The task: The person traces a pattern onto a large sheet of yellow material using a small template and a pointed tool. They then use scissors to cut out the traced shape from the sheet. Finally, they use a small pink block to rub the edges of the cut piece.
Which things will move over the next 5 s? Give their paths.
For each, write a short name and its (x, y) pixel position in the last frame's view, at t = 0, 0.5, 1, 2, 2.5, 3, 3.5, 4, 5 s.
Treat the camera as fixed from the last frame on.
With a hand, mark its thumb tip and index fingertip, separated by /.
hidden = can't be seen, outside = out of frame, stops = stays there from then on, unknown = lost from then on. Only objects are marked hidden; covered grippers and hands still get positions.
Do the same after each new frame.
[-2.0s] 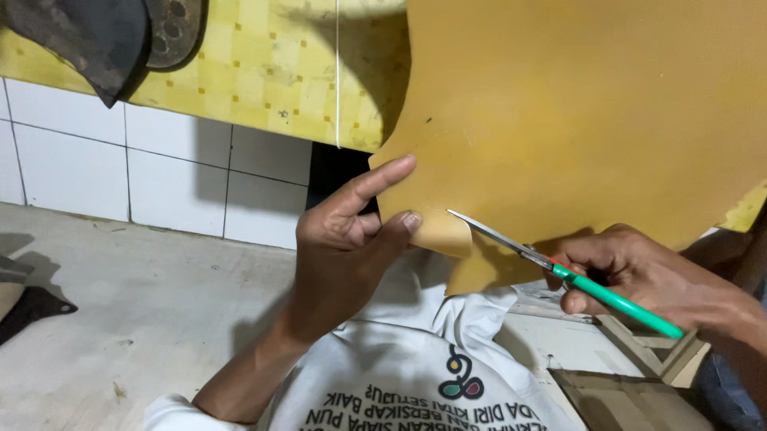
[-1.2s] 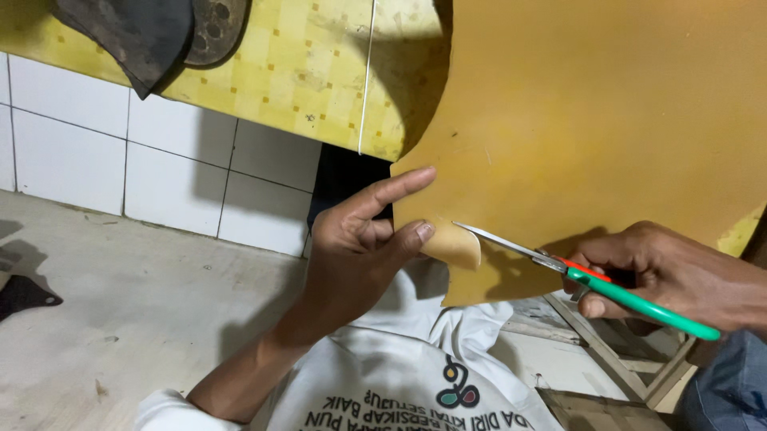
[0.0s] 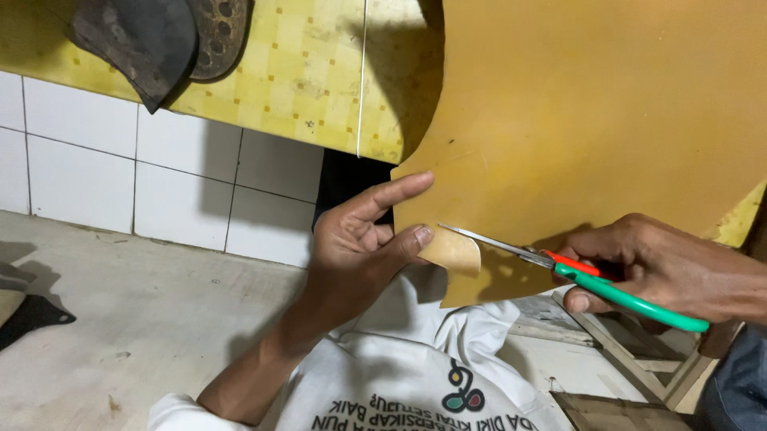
large yellow sheet: (593, 126) (591, 144) (589, 154) (606, 173) (602, 176) (601, 181) (593, 187) stops
green and red scissors: (556, 266) (552, 292) (524, 311) (521, 337) (521, 326) (516, 332) (488, 343) (479, 347) (483, 339)
left hand: (426, 240)/(428, 187) (431, 250)/(431, 196) (431, 250)/(433, 204) (437, 265)/(443, 215) (435, 266)/(444, 217) stops
right hand: (562, 309)/(566, 299) (556, 336)/(567, 332) (520, 355)/(521, 338) (543, 376)/(490, 360) (518, 355)/(499, 346) (502, 364)/(509, 353) (495, 368)/(488, 380) (497, 381)/(448, 374) (477, 361)/(477, 368)

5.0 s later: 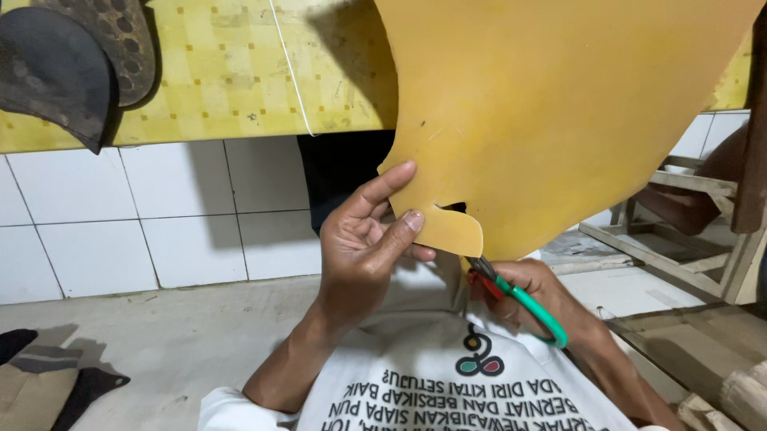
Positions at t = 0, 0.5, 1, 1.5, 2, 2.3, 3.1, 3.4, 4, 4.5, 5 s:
large yellow sheet: (545, 93) (536, 103) (553, 77) (552, 50) (655, 71) outside outside outside outside outside outside
green and red scissors: (499, 284) (466, 299) (636, 238) (669, 245) (755, 339) outside outside (636, 256) (614, 201) (592, 203) (570, 205)
left hand: (420, 225)/(414, 176) (421, 225)/(406, 176) (419, 228)/(403, 180) (429, 238)/(365, 140) (552, 376)/(617, 372) (601, 398)/(614, 374) (514, 157)/(498, 131) (517, 157)/(506, 131) (510, 164)/(501, 144) (512, 159)/(502, 133) (502, 152)/(491, 121)
right hand: (500, 307)/(500, 313) (461, 323)/(449, 326) (599, 237)/(604, 242) (606, 229)/(620, 259) (697, 289)/(719, 326) outside outside (677, 286)/(595, 292) (666, 214)/(629, 256) (630, 216)/(571, 247) (600, 227)/(549, 245)

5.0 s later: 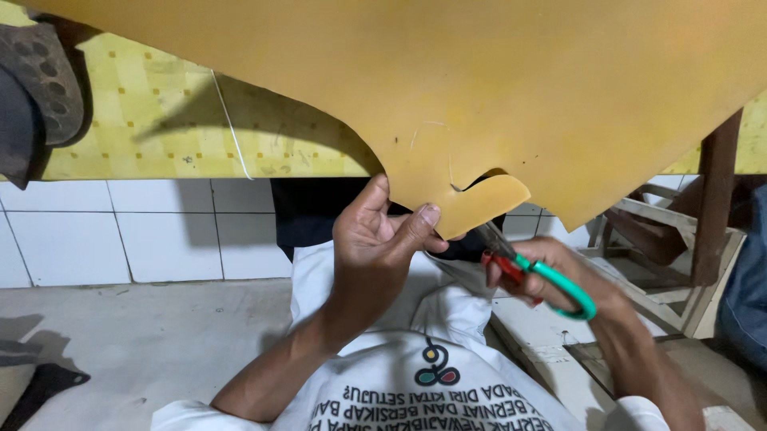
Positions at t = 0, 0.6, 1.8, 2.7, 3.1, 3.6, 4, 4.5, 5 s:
large yellow sheet: (437, 62) (439, 78) (443, 65) (442, 57) (439, 56) (432, 61) (430, 56) (427, 51) (422, 53)
green and red scissors: (513, 260) (472, 284) (472, 274) (465, 273) (478, 266) (470, 262) (459, 266) stops
left hand: (437, 217)/(432, 180) (421, 201)/(429, 188) (423, 203)/(430, 196) (421, 206)/(430, 196) (418, 203)/(425, 194) (419, 202)/(428, 197) (423, 206)/(430, 199) stops
right hand: (534, 290)/(495, 294) (467, 326)/(448, 303) (477, 312)/(440, 296) (457, 310)/(443, 297) (493, 308)/(448, 300) (472, 299)/(439, 286) (454, 296)/(430, 291) (473, 297)/(445, 298) (454, 300)/(437, 297)

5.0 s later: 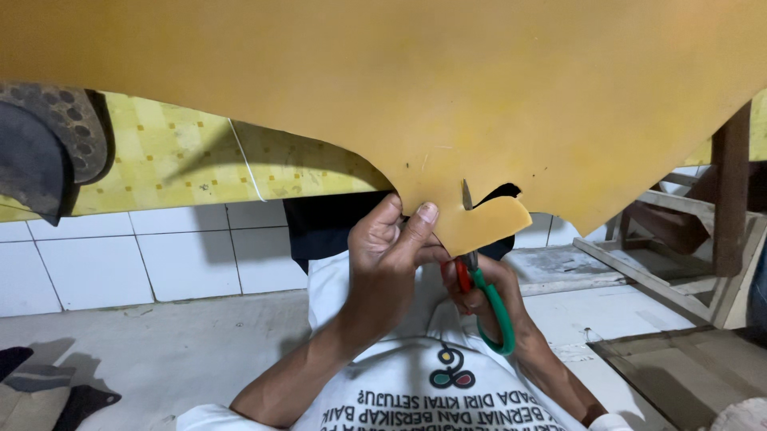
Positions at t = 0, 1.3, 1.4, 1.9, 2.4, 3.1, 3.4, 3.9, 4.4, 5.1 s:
large yellow sheet: (419, 69) (443, 113) (439, 112) (425, 85) (419, 57) (425, 20) (423, 20) (416, 19) (427, 6) (424, 5)
left hand: (433, 215)/(440, 206) (436, 214)/(442, 211) (436, 213)/(443, 209) (435, 217)/(443, 209) (434, 222)/(419, 181) (434, 188)/(413, 133) (432, 189)/(412, 133) (436, 190)/(413, 133) stops
right hand: (468, 307)/(451, 305) (454, 299)/(461, 300) (452, 297)/(457, 301) (451, 292)/(448, 304) (457, 299)/(448, 310) (461, 288)/(439, 289) (465, 290)/(442, 295) (477, 287)/(452, 296) (478, 287)/(457, 300) (457, 274)/(466, 294)

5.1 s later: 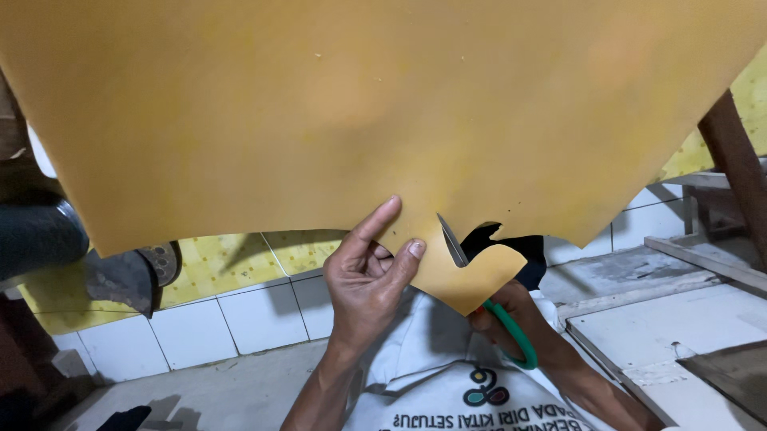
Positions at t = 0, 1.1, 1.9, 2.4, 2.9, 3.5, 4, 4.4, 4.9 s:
large yellow sheet: (378, 110) (375, 115) (361, 124) (374, 115) (369, 118) (364, 127) (358, 133) stops
green and red scissors: (489, 305) (514, 296) (549, 290) (542, 300) (538, 303) (549, 281) (547, 274) (561, 256) (582, 237)
left hand: (421, 253)/(397, 208) (418, 257)/(394, 210) (416, 262)/(401, 208) (421, 263)/(406, 209) (422, 262)/(403, 210) (421, 263)/(406, 210) (417, 267)/(406, 214) (415, 272)/(407, 216) (412, 276)/(407, 220)
right hand: (471, 314)/(487, 331) (503, 323)/(513, 324) (542, 315)/(559, 327) (550, 320)/(543, 336) (524, 318)/(545, 327) (542, 314)/(549, 316) (551, 311)/(548, 313) (569, 298)/(595, 295) (595, 286)/(617, 277)

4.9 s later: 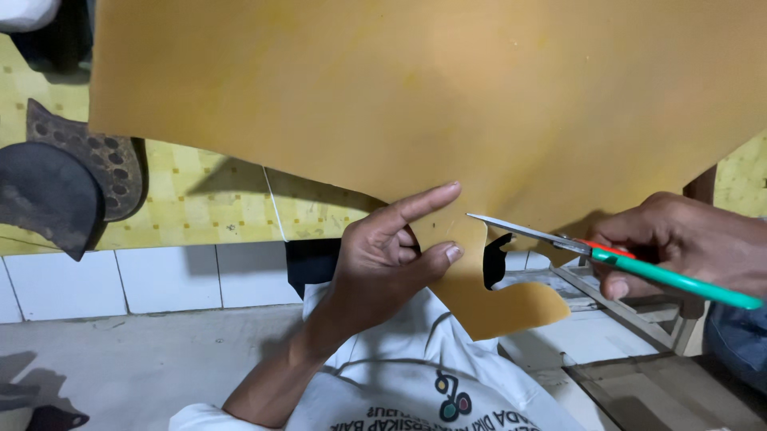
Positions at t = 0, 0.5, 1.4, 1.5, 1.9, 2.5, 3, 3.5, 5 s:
large yellow sheet: (437, 89) (424, 97) (431, 88) (426, 89) (425, 94) (422, 103) (444, 101) (450, 60) hidden
green and red scissors: (592, 251) (589, 231) (571, 225) (580, 225) (554, 229) (554, 233) (568, 233) outside hidden
small curved yellow cutout: hidden hidden hidden hidden hidden hidden (462, 299) (462, 306) (459, 222)
left hand: (457, 257)/(458, 197) (455, 271)/(436, 200) (449, 280)/(430, 224) (450, 284)/(430, 223) (453, 289)/(430, 226) (454, 291)/(424, 226) (452, 291)/(426, 210) (450, 295)/(413, 204) (439, 203)/(414, 166)
right hand: (599, 298)/(612, 293) (601, 281)/(619, 268) (590, 277)/(610, 246) (599, 286)/(617, 258) (571, 290)/(599, 239) (560, 309)/(605, 242) (578, 299)/(615, 229) (750, 47)/outside unknown

